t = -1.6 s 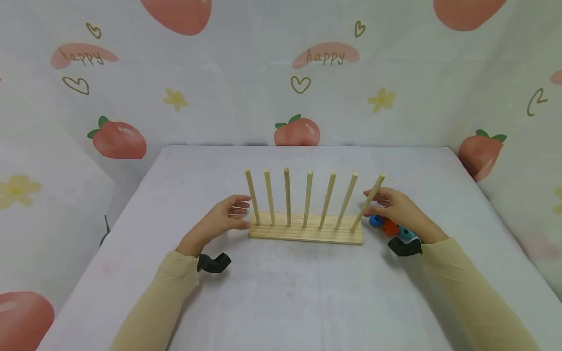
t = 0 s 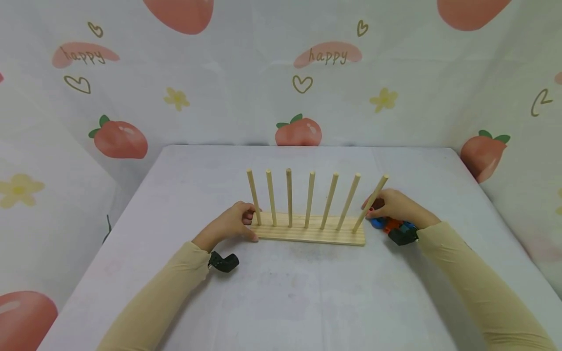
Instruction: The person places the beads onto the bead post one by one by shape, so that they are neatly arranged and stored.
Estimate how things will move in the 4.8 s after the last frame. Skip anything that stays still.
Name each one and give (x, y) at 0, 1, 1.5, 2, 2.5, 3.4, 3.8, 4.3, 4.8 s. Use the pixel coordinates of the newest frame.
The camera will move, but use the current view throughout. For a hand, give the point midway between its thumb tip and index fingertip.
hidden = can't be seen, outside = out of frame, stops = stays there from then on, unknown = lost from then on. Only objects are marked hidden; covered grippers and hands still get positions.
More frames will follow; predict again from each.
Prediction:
pink round bead: (370, 211) (391, 164) (392, 136) (311, 149) (293, 161) (288, 168) (288, 172) (288, 176) (289, 192)
right hand: (362, 214) (386, 162) (387, 134) (305, 150) (284, 161) (281, 169) (282, 171) (283, 174) (283, 191)

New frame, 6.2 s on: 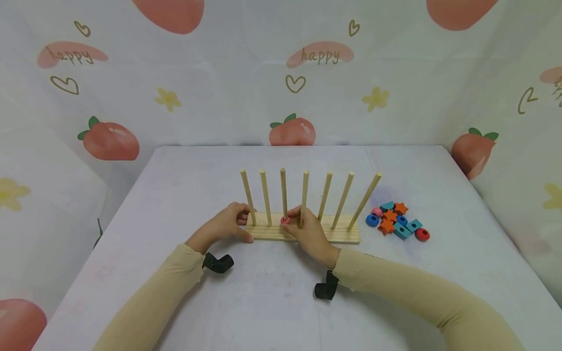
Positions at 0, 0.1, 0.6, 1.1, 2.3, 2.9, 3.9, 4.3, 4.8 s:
right hand: (281, 223) (281, 223) (282, 224) (282, 224) (292, 188) (379, 152) (386, 187) (372, 207) (371, 213)

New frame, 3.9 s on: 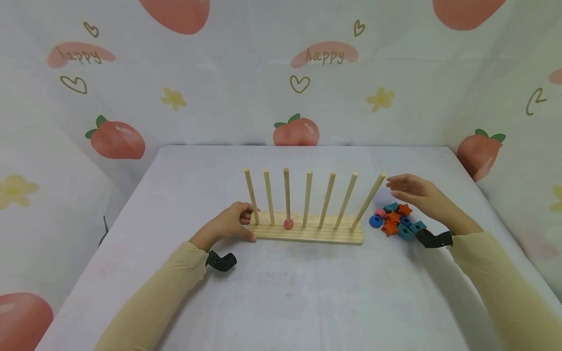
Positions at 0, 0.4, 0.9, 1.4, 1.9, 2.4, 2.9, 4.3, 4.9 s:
pink round bead: (380, 213) (380, 213) (380, 212) (384, 174) (404, 148) (362, 157) (309, 158) (286, 168) (286, 177)
right hand: (390, 188) (376, 208) (375, 214) (379, 176) (399, 149) (358, 157) (304, 159) (280, 167) (280, 176)

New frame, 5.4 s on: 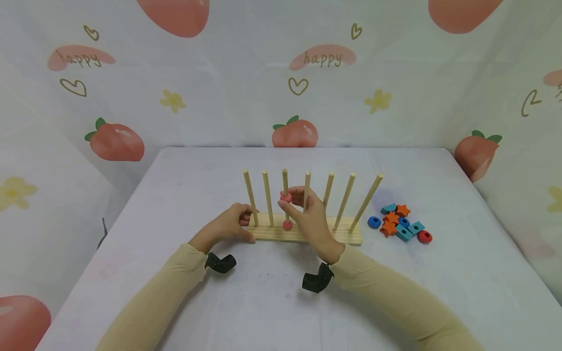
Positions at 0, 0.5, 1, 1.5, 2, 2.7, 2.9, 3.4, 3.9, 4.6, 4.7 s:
pink round bead: (286, 198) (287, 217) stops
right hand: (280, 198) (280, 219) (281, 222) (281, 223) (284, 215) (306, 216) (322, 215) (411, 184) (418, 196) (387, 226) (384, 228)

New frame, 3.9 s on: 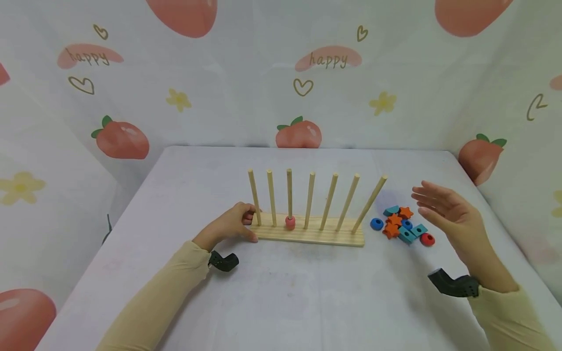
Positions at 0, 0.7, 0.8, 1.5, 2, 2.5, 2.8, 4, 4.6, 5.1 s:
orange star bead: (392, 232) (392, 232) (391, 230) (392, 230) (396, 220) (405, 205) (408, 202) (355, 171) (329, 163) (316, 165)
right hand: (421, 198) (389, 227) (386, 229) (386, 234) (392, 221) (397, 206) (400, 203) (351, 172) (324, 164) (311, 164)

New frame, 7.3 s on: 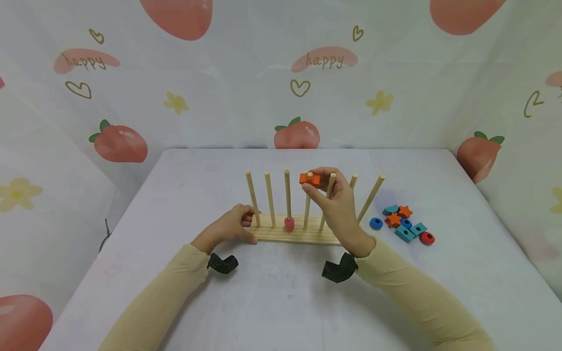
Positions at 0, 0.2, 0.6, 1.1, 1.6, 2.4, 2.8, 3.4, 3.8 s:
orange star bead: (310, 179) (309, 184) (308, 205) (306, 221) (305, 223) stops
right hand: (305, 180) (305, 185) (303, 206) (302, 223) (302, 224) (305, 226) (304, 225) (322, 231) (355, 228)

